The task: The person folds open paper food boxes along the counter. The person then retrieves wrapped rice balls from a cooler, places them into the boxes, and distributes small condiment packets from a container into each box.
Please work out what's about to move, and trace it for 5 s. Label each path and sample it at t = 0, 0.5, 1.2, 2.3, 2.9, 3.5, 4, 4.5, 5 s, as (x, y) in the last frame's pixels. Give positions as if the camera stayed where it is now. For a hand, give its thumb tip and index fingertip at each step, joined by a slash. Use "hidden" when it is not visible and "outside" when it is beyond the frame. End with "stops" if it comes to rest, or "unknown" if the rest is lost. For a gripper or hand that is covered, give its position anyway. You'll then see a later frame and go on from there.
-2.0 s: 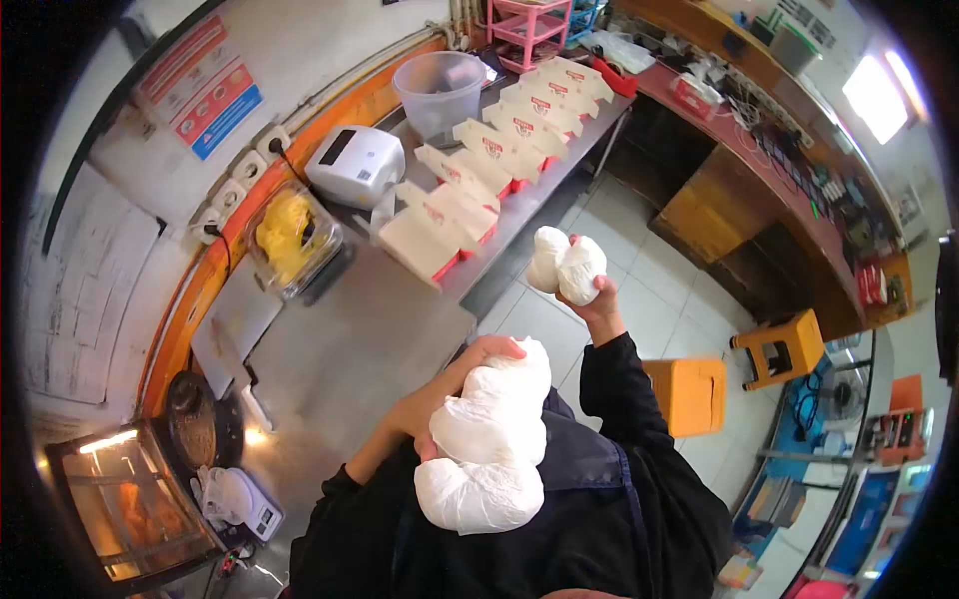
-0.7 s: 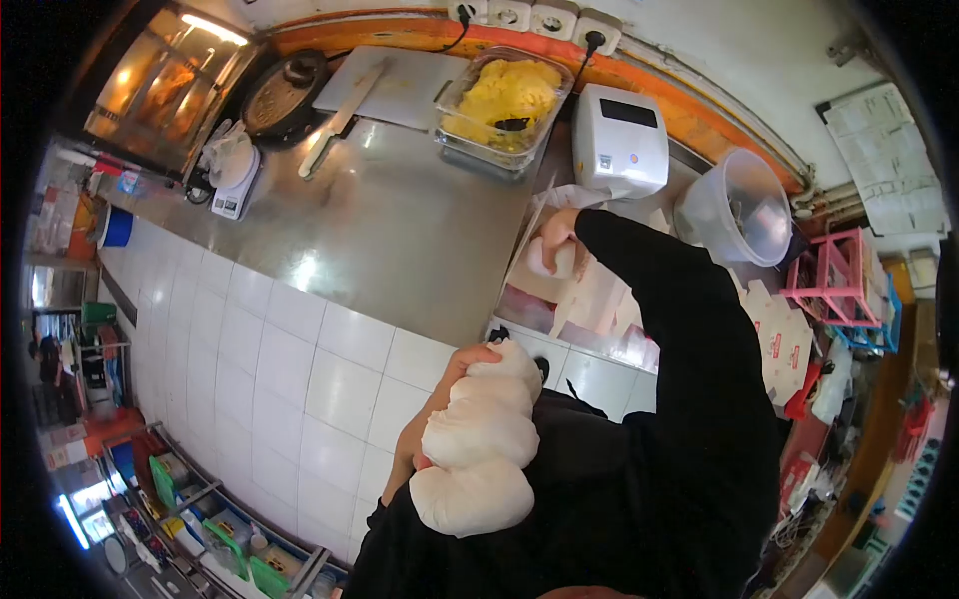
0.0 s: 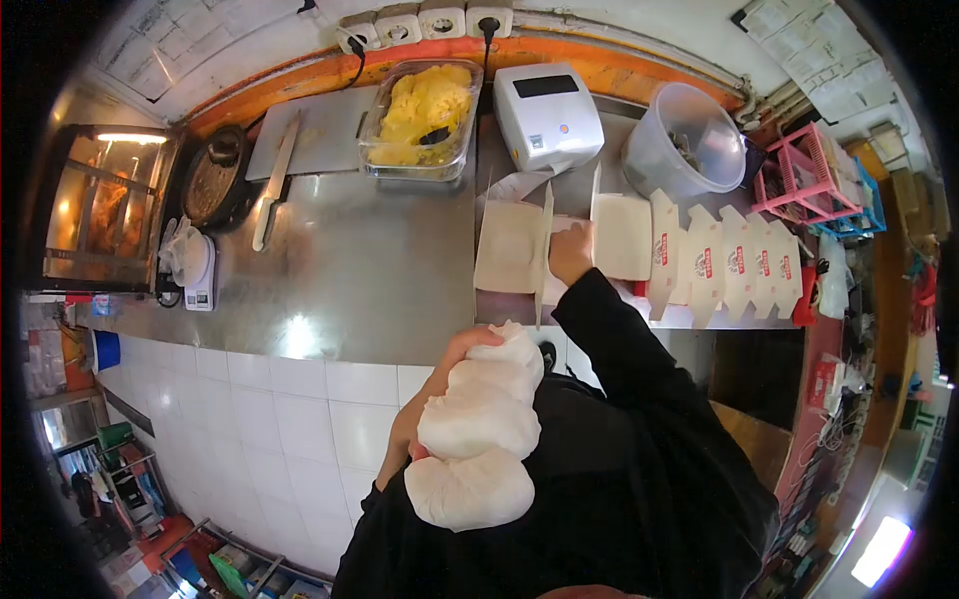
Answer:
wrapped white rice ball: (565, 228) (566, 243) (568, 264) (568, 264) (568, 264) (568, 264) (568, 264) hidden hidden
wrapped white rice ball: (469, 490) (479, 481) (530, 464) hidden (665, 265) (665, 265) hidden hidden hidden
wrapped white rice ball: (478, 425) (489, 415) (541, 401) (564, 331) (668, 353) (680, 254) (733, 275) hidden hidden
wrapped white rice ball: (490, 380) (501, 373) (550, 365) hidden hidden (623, 328) (712, 306) (715, 276) hidden
wrapped white rice ball: (509, 347) (519, 344) (565, 345) hidden hidden hidden hidden (715, 290) (764, 288)
left hand: (466, 432)/(512, 379) (489, 412)/(519, 384) (493, 390)/(562, 338) (513, 326)/(549, 299) (601, 325)/(614, 321) (614, 294)/(626, 298) (704, 274)/(706, 282) (720, 287)/(705, 262) (756, 285)/(741, 261)
right hand: (557, 251)/(558, 246) (549, 260)/(545, 252) (628, 310)/(643, 245) (613, 267)/(610, 244) (649, 380)/(634, 336) (671, 255)/(681, 240) (715, 323)/(730, 284) (719, 289)/(717, 266) (769, 303)/(777, 274)

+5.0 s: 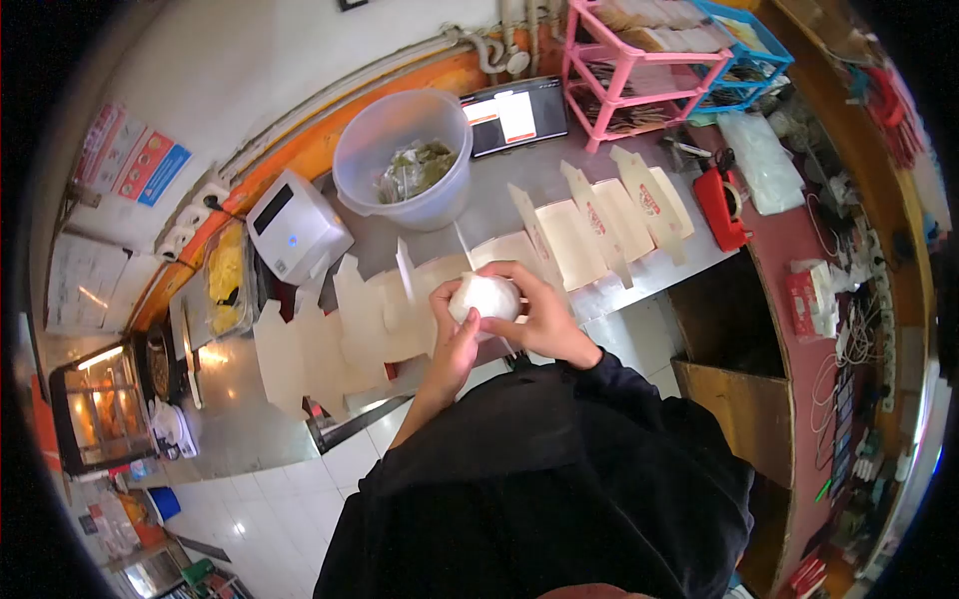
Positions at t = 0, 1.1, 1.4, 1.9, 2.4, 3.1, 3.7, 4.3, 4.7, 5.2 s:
left hand: (467, 306)/(457, 277) (305, 509)/(298, 501) (281, 513)/(283, 507) (318, 544)/(318, 541) (267, 550)/(274, 550) (145, 493)/(146, 492) (148, 491)/(148, 489) (144, 489)/(144, 489) (146, 493)/(146, 492) (133, 489)/(132, 487)
right hand: (484, 325)/(485, 275) (396, 231)/(374, 194) (222, 426)/(207, 403) (213, 512)/(210, 508) (189, 533)/(188, 533) (106, 503)/(105, 502) (97, 412)/(91, 399) (102, 401)/(99, 394) (84, 415)/(87, 410) (85, 414)/(89, 407)

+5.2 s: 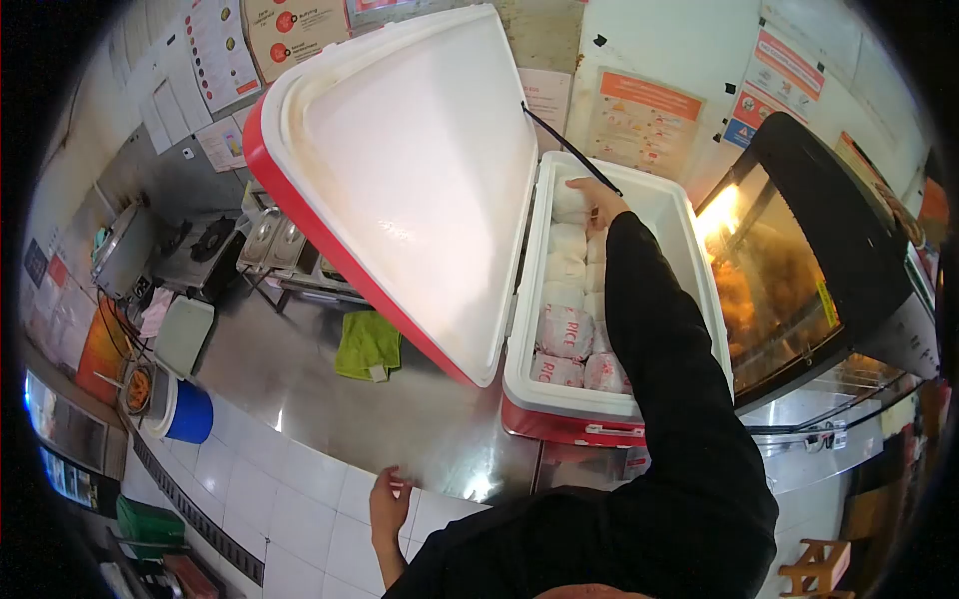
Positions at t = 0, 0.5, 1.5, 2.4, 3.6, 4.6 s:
wrapped white rice ball: (604, 185) (606, 182) (833, 561) (875, 516) (918, 411) hidden
wrapped white rice ball: (571, 205) (590, 193) (823, 550) (866, 516) (904, 421) (914, 406)
red and white cooler lid: (405, 187) (429, 184) hidden hidden hidden hidden
left hand: (406, 483)/(395, 470) (284, 154)/(282, 124) (785, 405)/(802, 399) (883, 506)/(876, 511) (909, 417)/(908, 414) (919, 416)/(915, 413)
right hand: (569, 179)/(574, 189) (594, 172)/(597, 179) (840, 566)/(837, 544) (874, 516)/(872, 519) (919, 412)/(916, 406) (916, 407)/(917, 401)

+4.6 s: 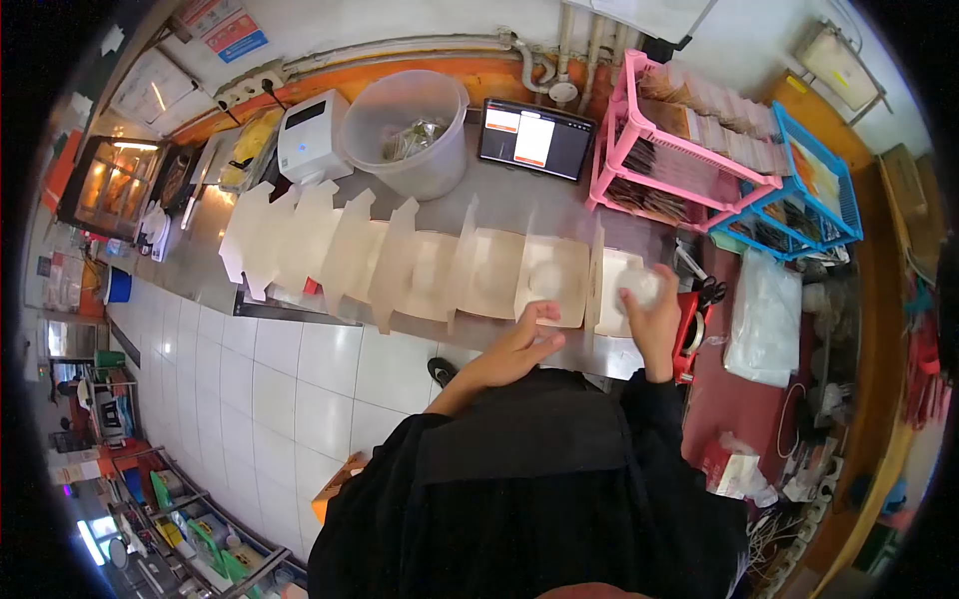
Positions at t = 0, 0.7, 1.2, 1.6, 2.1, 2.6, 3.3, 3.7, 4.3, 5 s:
left hand: (560, 338)/(557, 309) (309, 417)/(310, 406) (217, 376)/(222, 377) (158, 330)/(163, 343) (177, 338)/(180, 334) (160, 323)/(165, 319) (179, 345)/(186, 343) (191, 284)/(195, 288) (202, 224)/(204, 229) (203, 232)/(206, 236)
right hand: (616, 293)/(648, 268) (654, 251)/(661, 252) (221, 281)/(216, 273) (146, 310)/(152, 311) (166, 308)/(169, 284) (158, 303)/(164, 289) (179, 360)/(190, 352) (199, 362)/(213, 353) (279, 152)/(289, 147) (408, 102)/(407, 102)

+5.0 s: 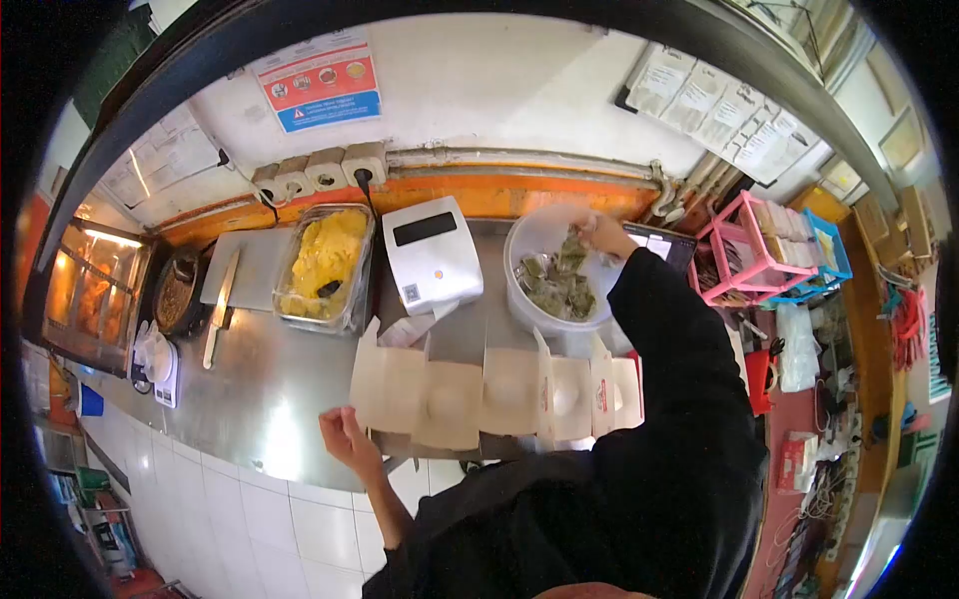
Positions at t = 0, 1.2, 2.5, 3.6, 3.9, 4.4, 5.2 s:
green condiment packet: (572, 247) (387, 402) stops
green condiment packet: hidden (436, 417) (494, 396) (501, 413) stops
green condiment packet: hidden hidden hidden (581, 437) hidden hidden (541, 422)
green condiment packet: hidden hidden hidden (643, 404) (618, 415) stops
left hand: (344, 411)/(348, 414) (383, 428)/(387, 422) (453, 445)/(451, 430) (584, 429)/(577, 429) (583, 424)/(585, 411) (568, 429)/(559, 407) (549, 464)/(532, 452)
right hand: (580, 231)/(575, 230) (439, 431)/(439, 423) (496, 412)/(503, 405) (657, 427)/(660, 431) (667, 417)/(670, 410) (700, 351)/(700, 333) (573, 253)/(568, 251)

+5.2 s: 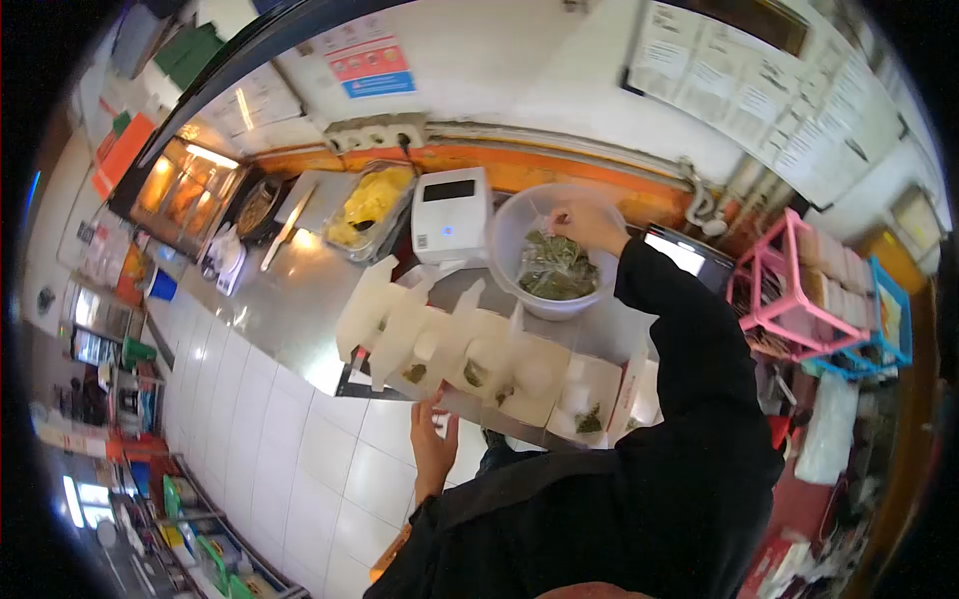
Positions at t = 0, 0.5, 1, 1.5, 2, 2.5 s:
green condiment packet: (557, 240) (593, 237) (743, 444) hidden hidden hidden
green condiment packet: hidden (564, 233) (643, 352) (727, 444) hidden hidden
left hand: (456, 416)/(442, 395) (563, 239)/(556, 227) (639, 339)/(641, 347) (721, 453)/(729, 422) (458, 326)/(460, 313) (346, 239)/(350, 241)
right hand: (554, 229)/(553, 227) (589, 239)/(591, 221) (755, 447)/(762, 441) (738, 449)/(737, 441) (754, 451)/(764, 440) (620, 360)/(631, 347)

